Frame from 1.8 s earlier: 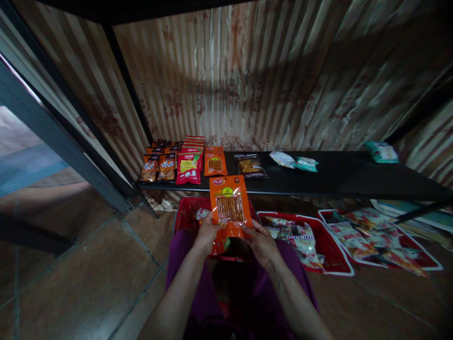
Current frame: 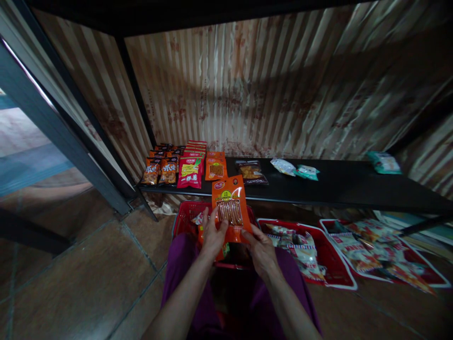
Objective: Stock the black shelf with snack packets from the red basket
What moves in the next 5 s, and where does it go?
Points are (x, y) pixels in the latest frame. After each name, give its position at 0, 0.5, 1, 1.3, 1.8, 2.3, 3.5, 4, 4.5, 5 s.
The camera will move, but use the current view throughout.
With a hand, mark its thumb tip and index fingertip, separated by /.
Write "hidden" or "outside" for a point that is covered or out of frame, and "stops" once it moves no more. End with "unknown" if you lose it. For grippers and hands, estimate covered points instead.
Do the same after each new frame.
orange snack stick packet: (230, 209) (222, 206) (218, 206) (220, 205) (225, 211) (230, 203) (217, 166) (216, 168) stops
left hand: (225, 222)/(218, 208) (224, 217)/(228, 216) (210, 212)/(222, 211) (208, 211)/(221, 208) (221, 216)/(214, 205) (223, 208)/(220, 200) (212, 182)/(215, 176) (213, 183)/(215, 176) (213, 186)/(217, 178) (215, 188)/(217, 179)
right hand: (240, 229)/(240, 221) (230, 241)/(217, 227) (225, 243)/(212, 230) (226, 236)/(220, 226) (240, 230)/(242, 227) (237, 214)/(237, 214) (223, 170)/(223, 172) (226, 174)/(228, 170) (208, 165)/(209, 159) (206, 167)/(209, 162)

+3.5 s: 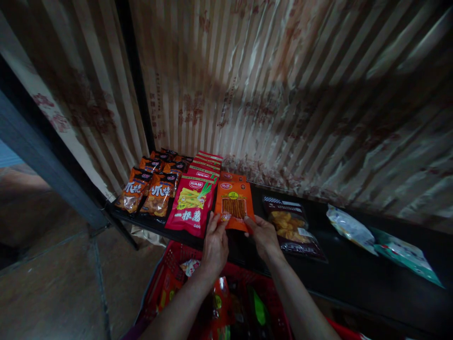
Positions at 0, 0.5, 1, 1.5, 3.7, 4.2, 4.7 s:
orange snack stick packet: (219, 308) (219, 308) (219, 308) (219, 308) (201, 316) (201, 308) (219, 291)
left hand: (221, 232)/(228, 220) (222, 232)/(227, 219) (221, 236)/(231, 223) (224, 241)/(230, 224) (196, 302)/(193, 295) (186, 311)/(188, 305) (202, 338)/outside
right hand: (244, 217)/(243, 217) (246, 221)/(250, 212) (219, 196)/(221, 185) (215, 196)/(221, 188) outside/(220, 332) outside/(224, 338) outside/(269, 336)

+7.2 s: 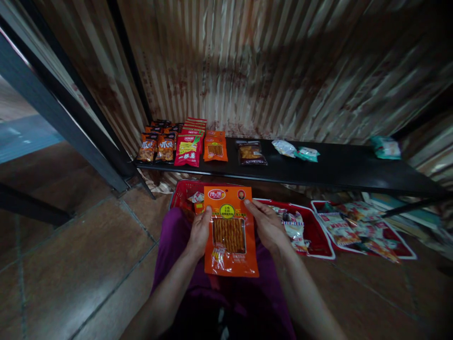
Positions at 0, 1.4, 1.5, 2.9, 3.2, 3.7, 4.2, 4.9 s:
orange snack stick packet: (230, 230) (231, 235) (230, 236) (229, 224) (230, 223) (230, 224) (232, 214) (232, 205)
left hand: (212, 204)/(220, 211) (215, 206)/(219, 207) (214, 206)/(218, 207) (216, 210)/(217, 207) (217, 210)/(217, 209) (216, 210)/(216, 210) (222, 219)/(222, 216) (224, 225)/(223, 216)
right hand: (244, 201)/(241, 200) (243, 203)/(241, 202) (243, 203)/(241, 202) (241, 212)/(241, 208) (242, 211)/(242, 207) (243, 211)/(241, 207) (245, 204)/(247, 202) (247, 202)/(249, 198)

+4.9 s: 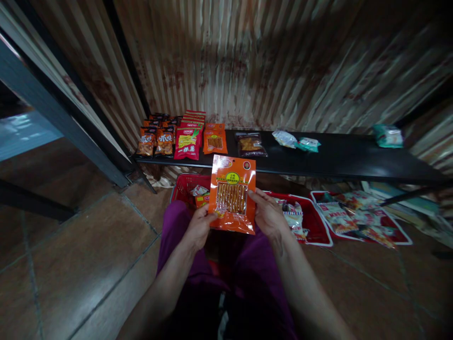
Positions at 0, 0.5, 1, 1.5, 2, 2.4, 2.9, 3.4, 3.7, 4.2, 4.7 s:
orange snack stick packet: (232, 195) (220, 185) (221, 188) (228, 193) (230, 196) (230, 196) (230, 196) (225, 195) (216, 190) (215, 197) (223, 212)
left hand: (224, 215)/(223, 206) (215, 207)/(213, 199) (216, 209)/(214, 200) (219, 213)/(219, 205) (221, 217)/(221, 209) (221, 214)/(219, 201) (215, 208)/(216, 194) (224, 205)/(217, 190) (217, 203)/(213, 193) (202, 200)/(207, 197) (208, 203)/(210, 202)
right hand: (247, 192)/(249, 188) (236, 207)/(236, 198) (235, 210)/(235, 199) (244, 203)/(246, 199) (245, 201)/(247, 199) (245, 200)/(247, 198) (244, 200)/(245, 197) (233, 205)/(228, 199) (220, 216)/(214, 204) (212, 222)/(209, 207) (242, 200)/(245, 189)

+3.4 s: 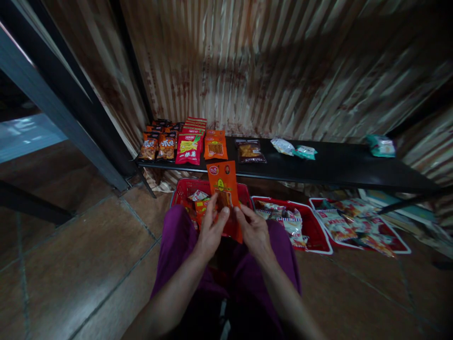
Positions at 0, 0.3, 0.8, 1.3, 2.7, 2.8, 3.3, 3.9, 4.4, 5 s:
orange snack stick packet: (226, 198) (217, 193) (216, 200) (225, 216) (230, 223) (230, 223) (227, 219) (230, 213) (227, 208) (222, 204)
left hand: (225, 209)/(218, 194) (218, 206)/(214, 197) (203, 203)/(208, 201) (210, 207)/(212, 206) (210, 203)/(211, 203) (212, 206)/(212, 204) (213, 208)/(211, 206) (220, 215)/(219, 210) (216, 212)/(216, 208) (213, 208)/(216, 205)
right hand: (234, 208)/(229, 203) (222, 220)/(216, 208) (213, 225)/(210, 211) (243, 204)/(245, 194) (245, 204)/(247, 202) (246, 204)/(247, 201) (242, 206)/(242, 202) (244, 204)/(246, 200) (241, 202)/(252, 187) (238, 208)/(231, 195)

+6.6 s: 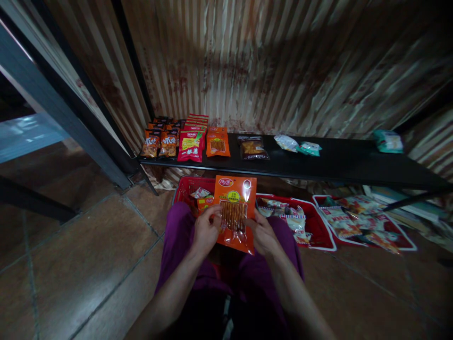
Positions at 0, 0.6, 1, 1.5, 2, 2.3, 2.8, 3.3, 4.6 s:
orange snack stick packet: (234, 213) (233, 211) (232, 210) (238, 201) (231, 200) (232, 201) (228, 197) (232, 201) (228, 173)
left hand: (221, 216)/(223, 208) (219, 210)/(217, 211) (218, 210)/(215, 209) (229, 220)/(229, 217) (239, 225)/(234, 218) (240, 225)/(233, 217) (235, 224)/(230, 217) (224, 215)/(223, 214) (223, 177)/(222, 178)
right hand: (240, 217)/(241, 205) (245, 220)/(243, 207) (244, 220)/(243, 206) (247, 211)/(251, 200) (242, 211)/(244, 200) (242, 211)/(244, 200) (239, 209)/(239, 197) (243, 210)/(243, 199) (237, 178)/(235, 176)

